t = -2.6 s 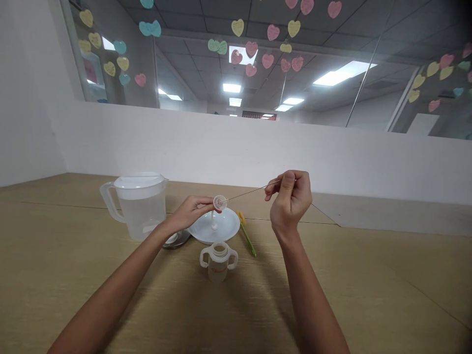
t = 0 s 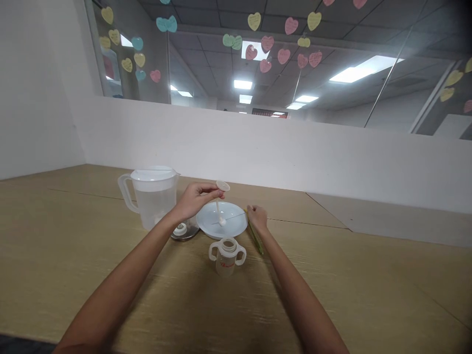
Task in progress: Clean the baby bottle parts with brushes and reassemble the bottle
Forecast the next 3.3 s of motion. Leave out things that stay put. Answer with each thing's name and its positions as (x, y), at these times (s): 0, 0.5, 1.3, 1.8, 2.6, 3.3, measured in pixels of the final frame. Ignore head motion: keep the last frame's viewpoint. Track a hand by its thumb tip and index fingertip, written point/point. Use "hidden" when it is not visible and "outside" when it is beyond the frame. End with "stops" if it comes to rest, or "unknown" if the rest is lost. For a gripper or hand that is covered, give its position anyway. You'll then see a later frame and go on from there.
clear bottle straw with round disc top: (222, 188) (236, 199) (239, 209) (237, 212) (229, 245) (229, 245)
thin wire straw brush: (231, 217) hidden hidden hidden (221, 220) (221, 220)
left hand: (223, 192)/(225, 195) (237, 206)/(239, 209) (238, 216)/(240, 222) (237, 221)/(237, 226) (215, 254)/(216, 249) (186, 223)/(187, 220)
right hand: (249, 206)/(247, 211) (235, 203)/(231, 185) (229, 216)/(226, 206) (227, 218)/(225, 213) (220, 244)/(222, 228) (248, 236)/(246, 224)

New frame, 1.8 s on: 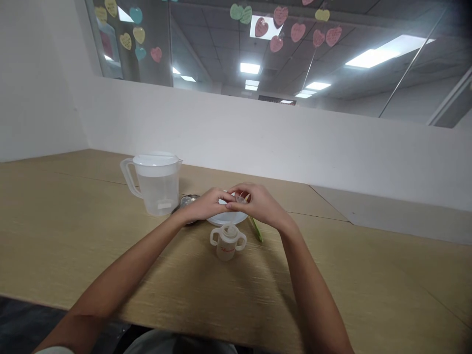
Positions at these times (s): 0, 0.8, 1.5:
clear bottle straw with round disc top: (239, 199) (229, 231) (229, 232)
left hand: (238, 208)/(238, 214) (216, 240)/(217, 234) (187, 209)/(189, 206)
right hand: (229, 205)/(227, 199) (221, 229)/(223, 215) (249, 223)/(248, 211)

